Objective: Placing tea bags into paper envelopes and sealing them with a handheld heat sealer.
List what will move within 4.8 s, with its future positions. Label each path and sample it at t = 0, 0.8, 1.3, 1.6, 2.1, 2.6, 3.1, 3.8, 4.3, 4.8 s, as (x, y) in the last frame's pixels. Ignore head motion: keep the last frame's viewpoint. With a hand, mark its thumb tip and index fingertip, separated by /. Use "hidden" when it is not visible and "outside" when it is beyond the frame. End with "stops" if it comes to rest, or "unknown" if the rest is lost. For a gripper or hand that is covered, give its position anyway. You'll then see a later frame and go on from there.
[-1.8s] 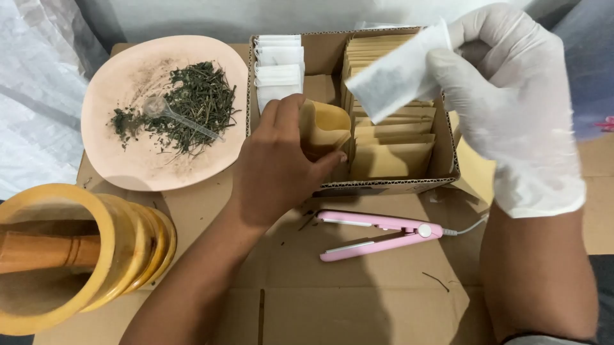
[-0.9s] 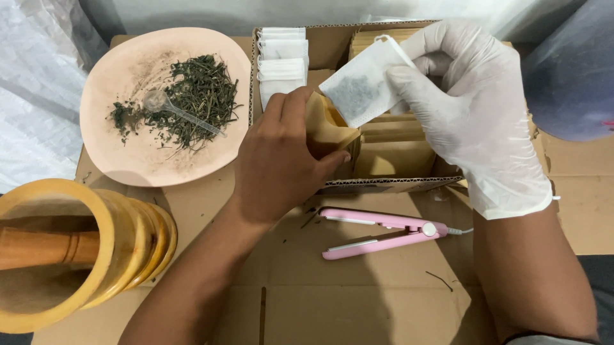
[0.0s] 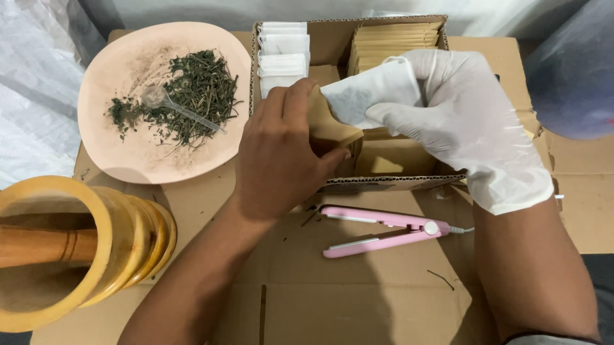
white filled tea bag: (370, 93) (370, 102) (369, 104) (368, 93) (358, 95) (359, 93) (359, 96) (354, 97) (346, 93) (347, 103)
left hand: (348, 154)/(309, 85) (355, 149)/(317, 86) (356, 149)/(316, 80) (353, 146)/(316, 80) (354, 141)/(315, 79) (306, 111)/(311, 119) (306, 114)/(305, 124) (300, 110)/(302, 118) (303, 108)/(307, 116) (303, 113)/(302, 122)
right hand: (373, 116)/(347, 93) (378, 121)/(354, 105) (342, 110)/(341, 99) (339, 107)/(343, 105) (345, 111)/(337, 64) (358, 100)/(349, 44) (365, 101)/(359, 31) (351, 125)/(342, 32) (352, 112)/(356, 12) (351, 122)/(342, 41)

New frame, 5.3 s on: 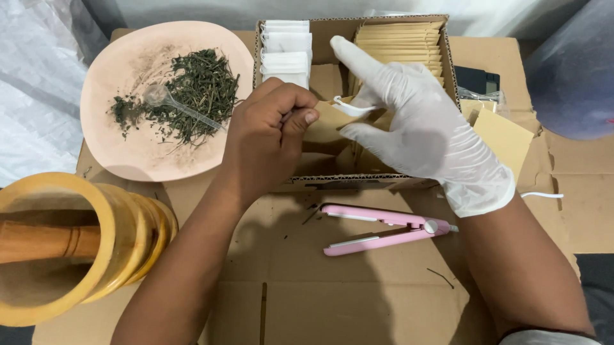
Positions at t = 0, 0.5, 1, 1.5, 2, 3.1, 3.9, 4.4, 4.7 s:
white filled tea bag: (352, 109) (344, 100) hidden hidden hidden hidden hidden hidden hidden
left hand: (309, 109)/(313, 117) (304, 110)/(303, 117) (306, 111)/(304, 116) (311, 113)/(308, 119) (308, 124)/(311, 122) (320, 128)/(309, 118) stops
right hand: (351, 127)/(339, 46) (348, 124)/(342, 42) (346, 132)/(334, 41) (348, 133)/(330, 58) (353, 117)/(344, 45) (338, 105)/(354, 33) (342, 127)/(333, 59) (347, 96)/(363, 22) (351, 99)/(353, 36)

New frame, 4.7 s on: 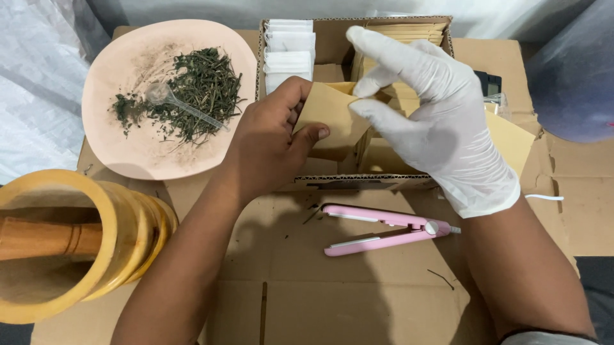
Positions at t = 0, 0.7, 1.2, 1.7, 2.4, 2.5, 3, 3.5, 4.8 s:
brown paper envelope: (333, 119) (332, 108) (330, 105) (332, 109) (329, 117) (330, 121) (343, 130) (344, 136) (343, 135)
left hand: (324, 127)/(323, 111) (327, 139)/(314, 114) (333, 127)/(329, 94) (339, 137)/(329, 87) (335, 128)/(332, 102) (335, 131)/(334, 110) (339, 139)/(325, 145) (336, 141)/(326, 142) (331, 136)/(318, 138)
right hand: (354, 99)/(357, 37) (361, 83)/(379, 38) (352, 100)/(364, 34) (353, 104)/(361, 38) (349, 117)/(356, 46) (352, 120)/(362, 42) (388, 151)/(402, 139) (380, 258)/(371, 204) (377, 235)/(380, 221)

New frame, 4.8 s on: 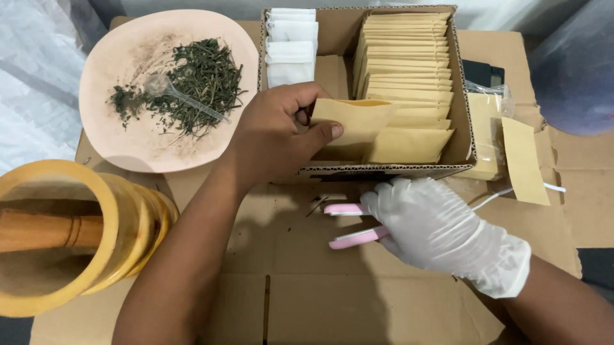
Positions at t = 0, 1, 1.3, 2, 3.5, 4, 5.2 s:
brown paper envelope: (349, 127) (349, 120) (346, 128) (347, 124) (341, 116) (337, 118) (334, 126)
left hand: (337, 128)/(324, 129) (338, 117)/(334, 108) (343, 128)/(341, 117) (331, 114)/(328, 96) (329, 112)/(326, 99) (328, 113)/(320, 92) (322, 106)/(323, 93)
right hand: (382, 228)/(384, 214) (380, 115)/(375, 111) (371, 123)/(372, 110) (372, 113)/(382, 95) (360, 98)/(372, 75) (354, 104)/(363, 85) (348, 106)/(351, 92)

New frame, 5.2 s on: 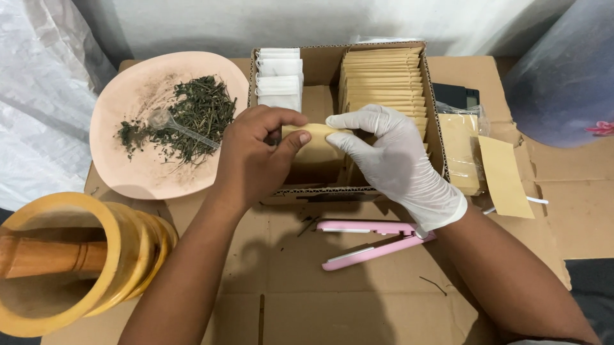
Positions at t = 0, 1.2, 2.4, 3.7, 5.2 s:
pink handheld heat sealer: (379, 239) (379, 239) (379, 239) (379, 239) (365, 125)
left hand: (305, 134)/(304, 122) (310, 137)/(310, 136) (305, 135)/(307, 133) (303, 147)/(300, 120) (298, 133)/(302, 134)
right hand: (327, 133)/(328, 120) (327, 141)/(322, 135) (329, 134)/(331, 137) (363, 167)/(372, 181) (344, 144)/(353, 85)

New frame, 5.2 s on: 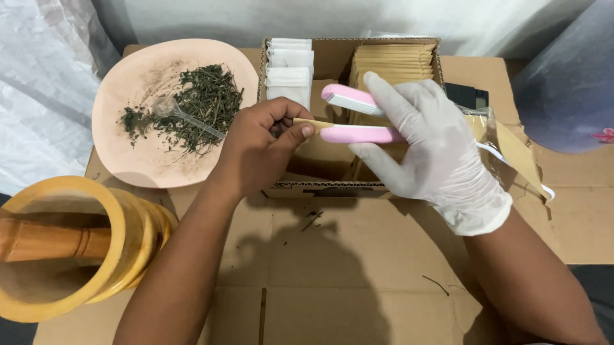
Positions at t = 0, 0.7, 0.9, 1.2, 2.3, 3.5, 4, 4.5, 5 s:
brown paper envelope: (321, 140) (318, 140) (318, 141) (313, 137) (320, 130) (320, 135) (312, 153) (315, 151) (321, 128)
pink handheld heat sealer: (382, 120) (372, 126) (373, 126) (375, 127) (369, 127) (360, 135) (362, 137) (364, 138) (373, 126)
left hand: (310, 126)/(312, 128) (306, 119)/(312, 120) (307, 122)/(309, 123) (311, 144)/(309, 117) (308, 144)/(317, 139) (310, 153)/(314, 89) (322, 160)/(331, 121) (321, 154)/(329, 128) (306, 145)/(318, 106)
right hand: (357, 139)/(372, 79) (342, 137)/(359, 98) (344, 136)/(360, 101) (344, 135)/(362, 110) (344, 136)/(354, 99) (331, 149)/(342, 110) (334, 149)/(345, 117) (333, 149)/(349, 121) (349, 141)/(359, 103)

